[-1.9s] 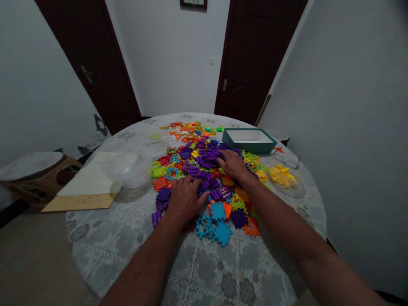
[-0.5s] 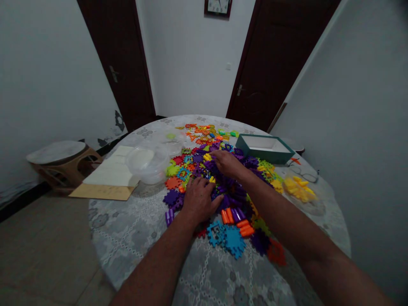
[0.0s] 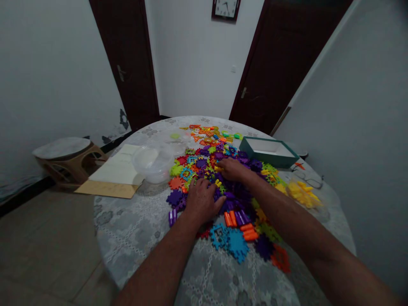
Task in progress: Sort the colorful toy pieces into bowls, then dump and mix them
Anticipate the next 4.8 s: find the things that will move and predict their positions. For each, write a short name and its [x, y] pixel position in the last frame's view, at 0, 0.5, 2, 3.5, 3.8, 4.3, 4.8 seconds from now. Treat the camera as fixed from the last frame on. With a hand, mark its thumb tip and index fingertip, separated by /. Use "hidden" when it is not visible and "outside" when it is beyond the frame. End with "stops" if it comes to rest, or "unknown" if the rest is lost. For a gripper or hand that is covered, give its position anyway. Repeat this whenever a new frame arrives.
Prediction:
yellow ridged toy piece: [217, 168] [229, 157] [217, 161] [286, 194] [326, 187] hidden hidden
left hand: [225, 198]/[218, 190] [226, 198]/[217, 192] [220, 194]/[215, 189] [219, 192]/[215, 189] [219, 187]/[215, 187] [218, 182]/[217, 175] [219, 182]/[219, 173]
right hand: [221, 171]/[217, 168] [232, 158]/[231, 161] [221, 164]/[219, 161] [287, 193]/[292, 191] [316, 188]/[322, 187] [333, 182]/[330, 182] [292, 219]/[285, 217]

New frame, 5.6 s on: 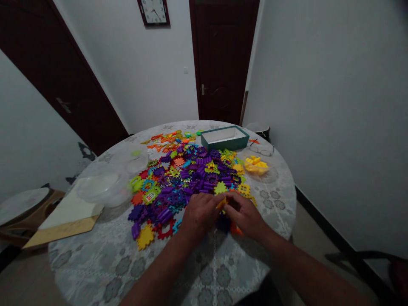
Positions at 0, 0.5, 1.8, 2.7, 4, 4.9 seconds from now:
yellow ridged toy piece: hidden hidden [218, 157] [209, 165] [210, 166] hidden
left hand: [220, 208]/[225, 197] [192, 200]/[191, 188] [190, 199]/[189, 187] stops
right hand: [222, 207]/[217, 201] [256, 153]/[254, 149] [218, 157]/[215, 158] [207, 168]/[208, 167] [210, 169]/[208, 167] [257, 150]/[258, 145]

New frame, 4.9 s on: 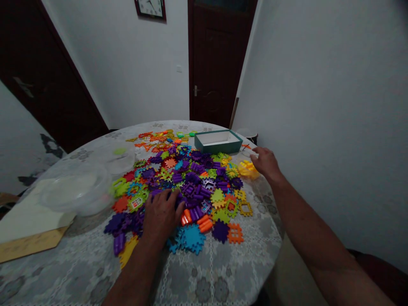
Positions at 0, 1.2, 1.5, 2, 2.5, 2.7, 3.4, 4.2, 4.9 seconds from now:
right hand: [252, 155]/[252, 150] [214, 166]/[208, 159] [220, 170]/[212, 165] [215, 176]/[211, 171] [211, 163]/[210, 158] [210, 163]/[212, 159] [249, 158]/[248, 151] [196, 183]/[195, 175] [186, 165]/[191, 160]

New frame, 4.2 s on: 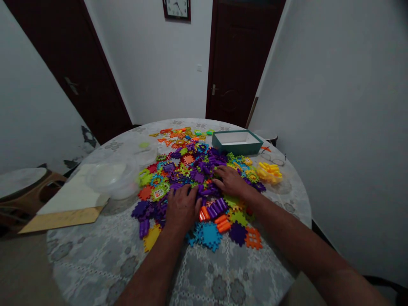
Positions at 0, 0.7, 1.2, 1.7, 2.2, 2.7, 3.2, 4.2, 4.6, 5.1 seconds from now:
left hand: [199, 199]/[199, 187] [199, 198]/[198, 190] [200, 200]/[199, 190] [200, 200]/[200, 191] [200, 201]/[199, 191] [200, 201]/[199, 191] [200, 201]/[200, 192] [201, 202]/[200, 192] [202, 203]/[200, 193] [203, 205]/[200, 198]
right hand: [213, 180]/[212, 172] [204, 162]/[208, 158] [207, 177]/[208, 175] [218, 161]/[214, 157] [220, 170]/[216, 169] [202, 155]/[204, 147] [200, 166]/[205, 170] [215, 186]/[214, 177] [215, 171]/[213, 170] [166, 190]/[165, 182]

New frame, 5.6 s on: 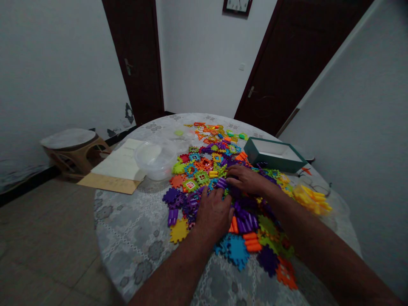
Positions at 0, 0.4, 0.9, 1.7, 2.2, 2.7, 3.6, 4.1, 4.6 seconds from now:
pile of colorful toy pieces: [229, 197] [229, 198] [230, 199] [230, 197] [235, 193] [241, 195] [231, 192] [228, 191] [219, 195]
yellow ridged toy piece: [213, 174] [213, 172] [221, 171] [305, 196] [350, 217] hidden hidden hidden hidden
left hand: [233, 209]/[230, 202] [233, 209]/[230, 202] [239, 214]/[235, 208] [256, 231]/[260, 210] [246, 223]/[249, 210] outside/[299, 278] [242, 219]/[240, 202] [243, 217]/[238, 201] [242, 220]/[237, 203]
right hand: [227, 179]/[225, 180] [214, 172]/[212, 168] [223, 174]/[222, 171] [302, 198]/[299, 194] [352, 220]/[343, 212] [338, 210]/[330, 201] [261, 228]/[255, 217] [248, 177]/[242, 175] [214, 142]/[214, 142]

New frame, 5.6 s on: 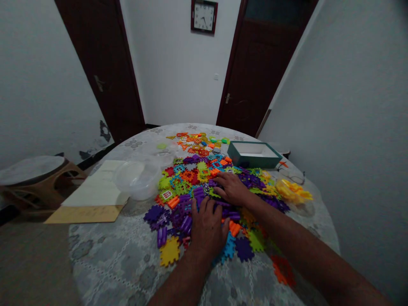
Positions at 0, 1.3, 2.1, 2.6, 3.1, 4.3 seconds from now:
pile of colorful toy pieces: [215, 199] [216, 199] [221, 196] [230, 197] [220, 195] [211, 198]
left hand: [228, 218]/[223, 209] [231, 223]/[226, 205] [214, 246]/[209, 219] [207, 236]/[201, 214] [190, 242]/[178, 215] [193, 258]/[190, 230]
right hand: [215, 189]/[212, 181] [231, 203]/[224, 193] [254, 230]/[258, 208] [260, 227]/[257, 207] [257, 262]/[261, 223] [261, 233]/[258, 219]

